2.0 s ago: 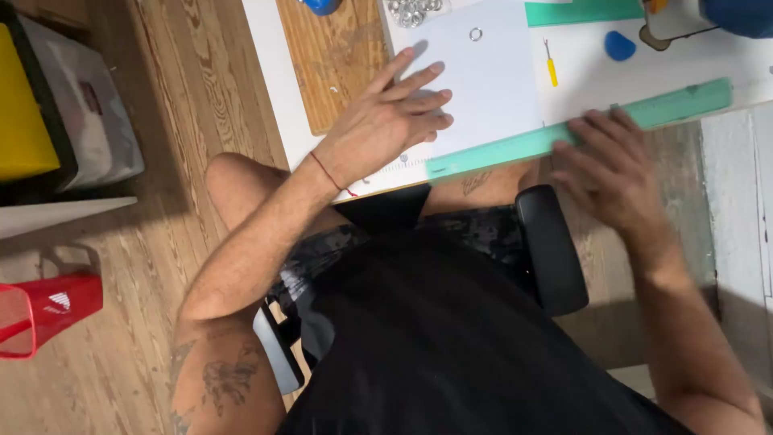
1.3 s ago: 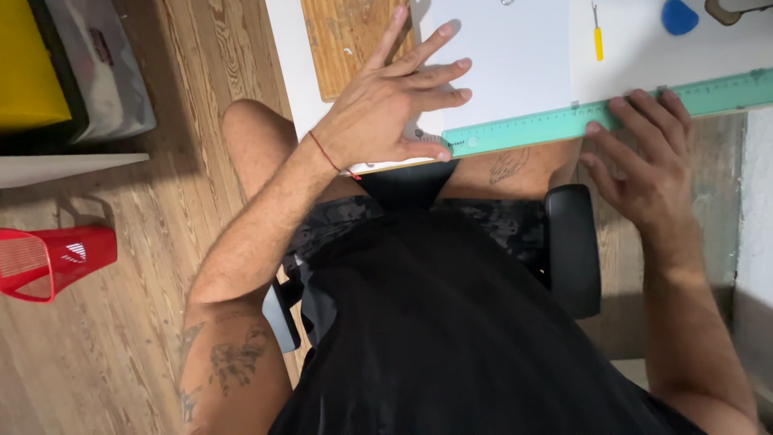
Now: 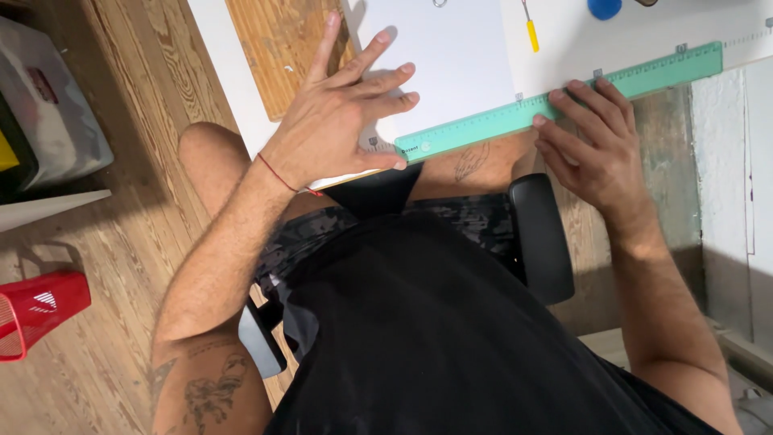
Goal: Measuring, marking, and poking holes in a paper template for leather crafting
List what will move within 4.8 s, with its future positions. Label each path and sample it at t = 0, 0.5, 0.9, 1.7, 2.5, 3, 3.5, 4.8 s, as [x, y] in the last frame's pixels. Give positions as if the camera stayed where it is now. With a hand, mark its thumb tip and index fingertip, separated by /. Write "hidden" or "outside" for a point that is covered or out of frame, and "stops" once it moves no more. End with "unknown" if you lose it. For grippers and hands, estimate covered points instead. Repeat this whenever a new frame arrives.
translucent green ruler: [560, 104] [564, 112] [553, 188] [480, 241] [482, 244] [483, 247] [479, 241] [476, 245]
white paper template with eyelet: [441, 65] [445, 67] [449, 67] [457, 77] [455, 81] [454, 76] [460, 51] [450, 54]
blue tailor's chalk: [604, 6] [604, 6] [604, 6] [604, 6] [604, 6] [604, 6] [604, 6] [476, 91]
left hand: [413, 169]/[418, 99] [411, 168]/[419, 102] [412, 134]/[425, 109] [476, 167]/[457, 104] [477, 171]/[454, 108] [477, 175]/[454, 108] [469, 175]/[453, 109] [469, 177]/[449, 107]
right hand: [534, 133]/[535, 120] [569, 112]/[559, 101] [555, 200]/[551, 167] [458, 256]/[479, 223] [462, 261]/[479, 226] [464, 268]/[483, 228] [511, 232]/[537, 192] [469, 99]/[463, 88]

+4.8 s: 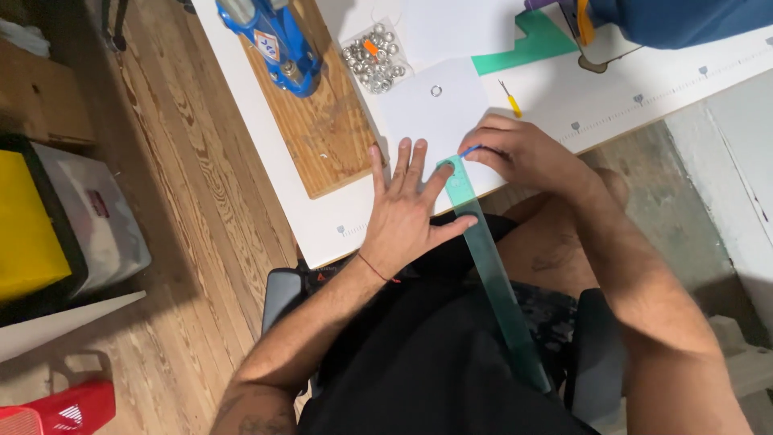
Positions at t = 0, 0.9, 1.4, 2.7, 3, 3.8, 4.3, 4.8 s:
translucent green ruler: [496, 278] [493, 274] [495, 274] [536, 151] [529, 146] [532, 152] [537, 151] [540, 148]
blue tailor's chalk: [471, 151] [467, 152] [535, 123] hidden [534, 176] [542, 176] [544, 174] [546, 171]
left hand: [479, 219]/[451, 165] [479, 221]/[449, 166] [477, 223]/[450, 169] [466, 213]/[434, 150] [425, 225]/[434, 203] [443, 218]/[434, 200] [455, 215]/[440, 187] [455, 212]/[445, 187]
right hand: [466, 157]/[460, 151] [465, 156]/[459, 148] [528, 126]/[523, 122] [540, 160]/[540, 154] [531, 181]/[530, 174] [543, 180]/[544, 175] stops

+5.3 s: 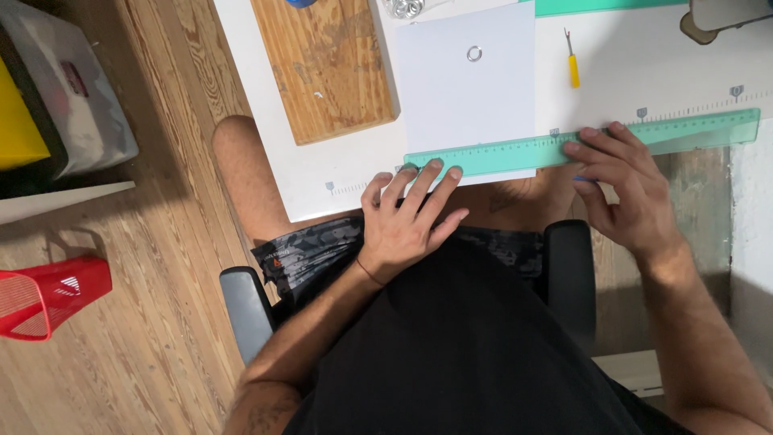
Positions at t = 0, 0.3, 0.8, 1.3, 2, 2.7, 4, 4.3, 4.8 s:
blue tailor's chalk: [583, 179] [597, 173] [580, 91] [552, 112] [509, 133] [516, 116] [505, 136] [504, 135] [517, 119]
left hand: [469, 205]/[453, 171] [468, 204]/[456, 171] [468, 204]/[455, 173] [465, 204]/[453, 173] [456, 203]/[450, 173] [454, 205]/[450, 174] stops
right hand: [577, 181]/[582, 172] [588, 175]/[591, 165] [569, 98]/[571, 82] [540, 114]/[538, 102] [498, 136]/[489, 133] [512, 123]/[505, 113] [504, 139]/[493, 131] [500, 139]/[492, 130] [513, 125]/[506, 116]

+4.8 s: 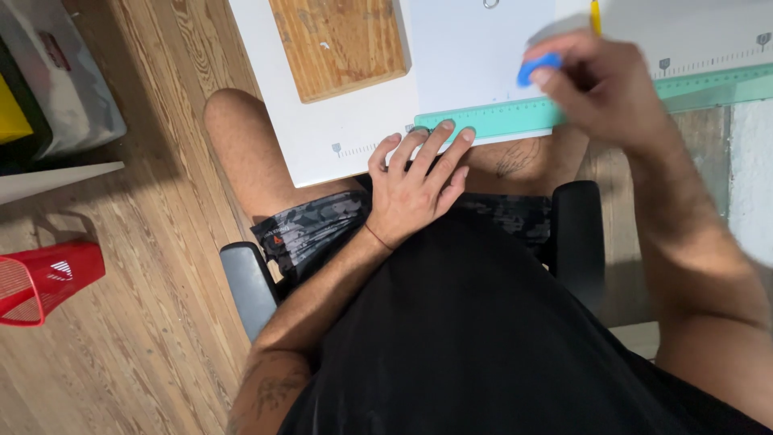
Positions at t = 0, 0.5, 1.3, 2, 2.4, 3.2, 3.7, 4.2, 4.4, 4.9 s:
translucent green ruler: [601, 105] [601, 104] [601, 103] [601, 103] [601, 102] [595, 123] [431, 70] outside outside [266, 74]
white paper template with eyelet: [486, 56] [486, 56] [486, 56] [486, 56] [486, 56] [486, 56] [486, 56] [486, 56] [486, 56] [484, 91]
blue tailor's chalk: [539, 68] [544, 63] [496, 79] [472, 93] [472, 90] [679, 6] outside stops
yellow-handled seam ripper: [595, 14] [595, 14] [595, 14] [595, 14] [595, 14] [595, 14] [595, 14] [595, 14] outside [478, 69]
left hand: [464, 162]/[467, 131] [464, 163]/[467, 131] [461, 165]/[468, 132] [460, 163]/[467, 130] [459, 163]/[467, 131] [438, 166]/[460, 148] [305, 181]/[301, 182] [267, 74]/[268, 65] [289, 90]/[277, 66] [439, 200]/[425, 182]
right hand: [535, 74]/[527, 65] [540, 57]/[534, 54] [488, 86]/[480, 74] [466, 101]/[457, 89] [466, 98]/[457, 82] [667, 6]/outside [716, 18]/outside [599, 18]/outside [619, 3]/outside [477, 70]/[471, 66]

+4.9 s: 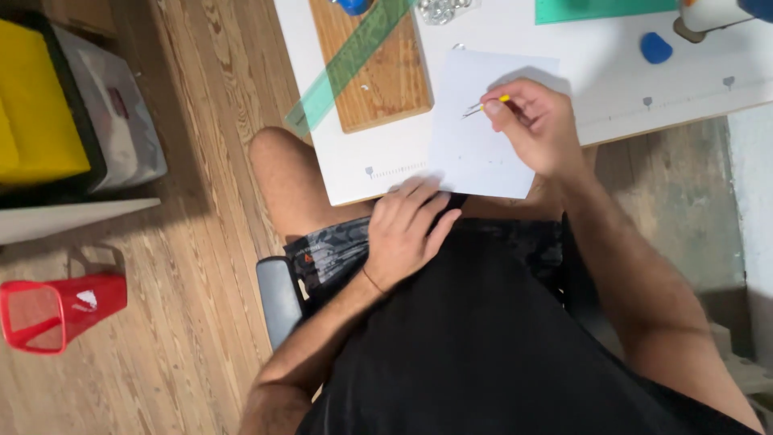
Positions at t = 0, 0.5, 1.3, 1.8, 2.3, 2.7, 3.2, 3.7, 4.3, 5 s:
white paper template with eyelet: [493, 124] [471, 149] stops
yellow-handled seam ripper: [488, 105] [452, 161] [444, 161] [444, 168] [443, 171] [446, 166] [445, 168] [443, 170] [438, 167] [435, 158]
left hand: [457, 213]/[445, 197] [429, 185]/[432, 181] [417, 189]/[423, 175] stops
right hand: [487, 107]/[482, 104] [461, 145]/[449, 156] [443, 165]/[433, 167] [451, 152]/[442, 163] [449, 157]/[440, 163] [452, 151]/[443, 162] [451, 154]/[443, 163] [447, 158]/[439, 165] [434, 156]/[423, 144] [432, 161]/[427, 136]

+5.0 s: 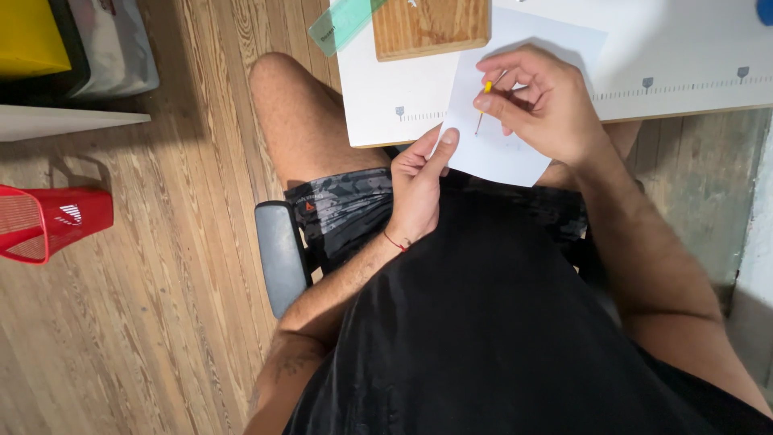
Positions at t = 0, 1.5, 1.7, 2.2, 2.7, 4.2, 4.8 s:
white paper template with eyelet: [519, 97] [517, 96] [513, 97] [522, 128] outside outside outside
yellow-handled seam ripper: [484, 100] [500, 99] [526, 67] [674, 89] [673, 12] [403, 17] [405, 21]
left hand: [453, 135]/[460, 116] [451, 137]/[456, 118] [449, 134]/[452, 113] [468, 136]/[459, 123] [418, 3]/outside [353, 33]/[346, 21] [379, 36]/[348, 20]
right hand: [478, 104]/[478, 72] [504, 72]/[499, 62] [545, 47]/[537, 37] [672, 100]/[696, 76] [666, 31]/[688, 0] [415, 13]/[409, 5] [413, 18]/[411, 13]

